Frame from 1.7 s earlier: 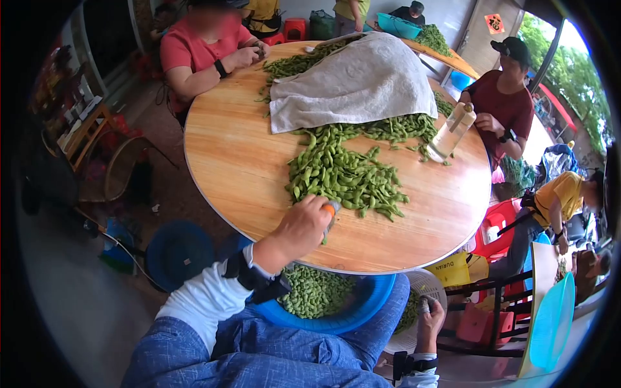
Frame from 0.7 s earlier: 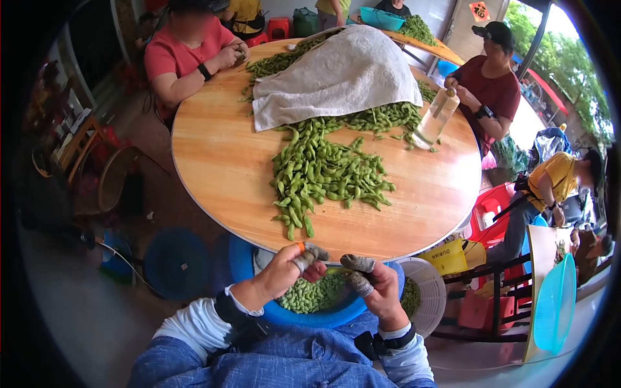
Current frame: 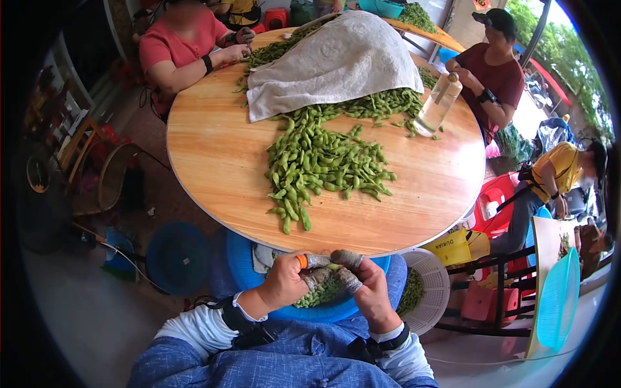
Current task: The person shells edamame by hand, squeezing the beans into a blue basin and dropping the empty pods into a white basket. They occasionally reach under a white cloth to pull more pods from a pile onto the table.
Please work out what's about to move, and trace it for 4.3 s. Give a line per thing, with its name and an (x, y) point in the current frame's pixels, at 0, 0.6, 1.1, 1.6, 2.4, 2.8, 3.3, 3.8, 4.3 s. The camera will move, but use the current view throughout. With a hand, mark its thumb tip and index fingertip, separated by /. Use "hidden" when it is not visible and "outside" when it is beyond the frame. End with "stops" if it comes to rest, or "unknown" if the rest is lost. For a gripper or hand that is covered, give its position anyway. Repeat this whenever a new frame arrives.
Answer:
left hand: (327, 279)/(327, 262) (312, 278)/(314, 269) (328, 279)/(327, 267) (321, 283)/(324, 270) (319, 279)/(326, 269) (310, 270)/(314, 260) (316, 286)/(320, 273) (317, 273)/(326, 268) (323, 282)/(329, 282)
right hand: (341, 270)/(338, 256) (341, 273)/(334, 270) (338, 278)/(332, 267) (335, 282)/(330, 275) (337, 290)/(341, 283) (337, 270)/(334, 266) (334, 277)/(329, 271) (327, 279)/(322, 267) (328, 281)/(324, 277)

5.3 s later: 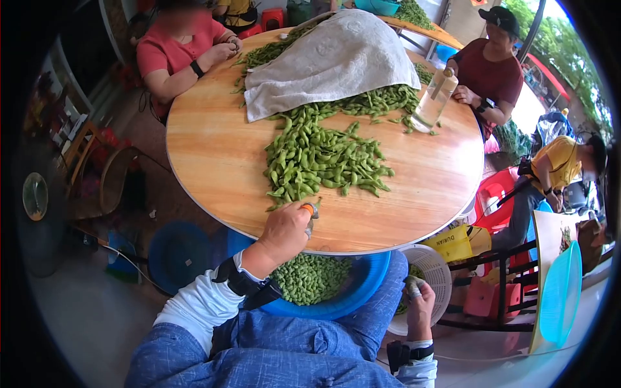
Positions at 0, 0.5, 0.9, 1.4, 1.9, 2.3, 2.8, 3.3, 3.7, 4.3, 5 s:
handful of green edamame pods: (303, 211) (340, 253) (338, 261) (335, 266) (334, 265) (331, 264) (328, 272) (328, 272) (330, 273) (334, 277) (329, 270)
left hand: (313, 222)/(310, 215) (333, 267)/(334, 251) (335, 261)/(333, 261) (330, 269)/(329, 272) (317, 279)/(323, 260) (324, 273)/(327, 265) (325, 277)/(329, 270) (323, 267)/(324, 267) (326, 275)/(325, 266) (324, 282)/(327, 272) (318, 270)/(319, 267)
right hand: (412, 283)/(408, 279) (345, 262)/(340, 253) (348, 266)/(341, 267) (343, 273)/(337, 263) (341, 267)/(337, 258) (336, 272)/(332, 258) (336, 282)/(329, 269) (338, 279)/(331, 268) (334, 276)/(329, 267) stops

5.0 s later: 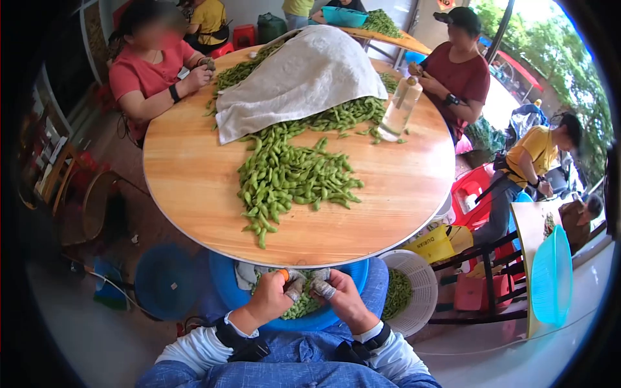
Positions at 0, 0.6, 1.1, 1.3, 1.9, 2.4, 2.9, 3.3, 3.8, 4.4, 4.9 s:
handful of green edamame pods: (308, 282) (307, 287) (304, 287) (302, 289) (303, 288) (303, 290) (302, 289) (303, 286) (304, 293) (316, 287) (410, 304)
left hand: (296, 283)/(298, 280) (301, 296)/(302, 284) (301, 295)/(299, 288) (299, 292)/(301, 288) (300, 292)/(302, 289) (300, 295)/(300, 287) (303, 293)/(308, 287) (299, 288)/(304, 288) (303, 294)/(309, 285) (308, 296)/(314, 294) (264, 255)/(270, 242)
right hand: (315, 284)/(309, 280) (311, 287)/(306, 280) (307, 289)/(303, 281) (307, 292)/(303, 283) (307, 293)/(302, 282) (304, 295)/(300, 285) (308, 294)/(303, 282) (308, 293)/(305, 280) (307, 300)/(304, 291) (325, 284)/(320, 276) (414, 300)/(412, 299)

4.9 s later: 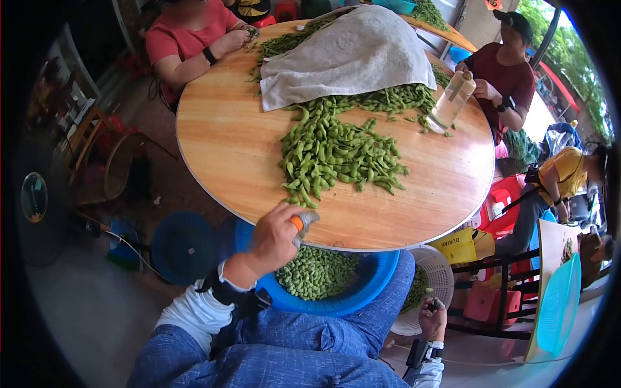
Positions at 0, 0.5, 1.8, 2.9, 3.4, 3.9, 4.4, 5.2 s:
handful of green edamame pods: hidden (309, 195) (321, 269) (330, 280) (332, 280) (330, 282) (332, 269) (335, 269)
left hand: (303, 232)/(311, 219) (301, 199)/(303, 193) (318, 261)/(324, 274) (303, 287)/(310, 281) (308, 286)/(313, 280) (306, 287)/(310, 282) (313, 274)/(318, 266) (335, 269)/(337, 269)
right hand: (435, 299)/(433, 298) (400, 273)/(395, 268) (343, 268)/(334, 247) (336, 283)/(331, 280) (340, 282)/(335, 284) (334, 283)/(330, 284) (341, 269)/(334, 271) (340, 271)/(335, 269)

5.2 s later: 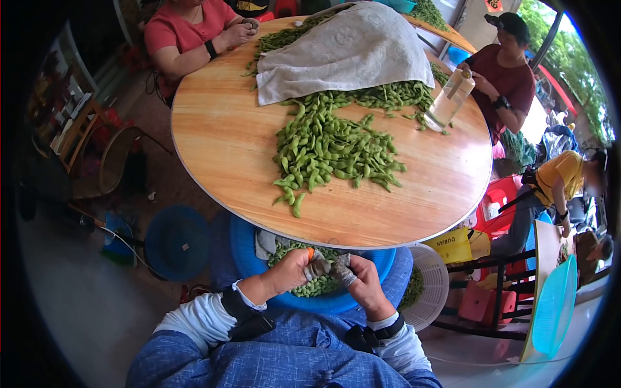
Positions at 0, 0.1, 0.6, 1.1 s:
left hand: (329, 267)/(332, 267) (328, 270)/(330, 267) (318, 274)/(319, 266) (311, 275)/(312, 265)

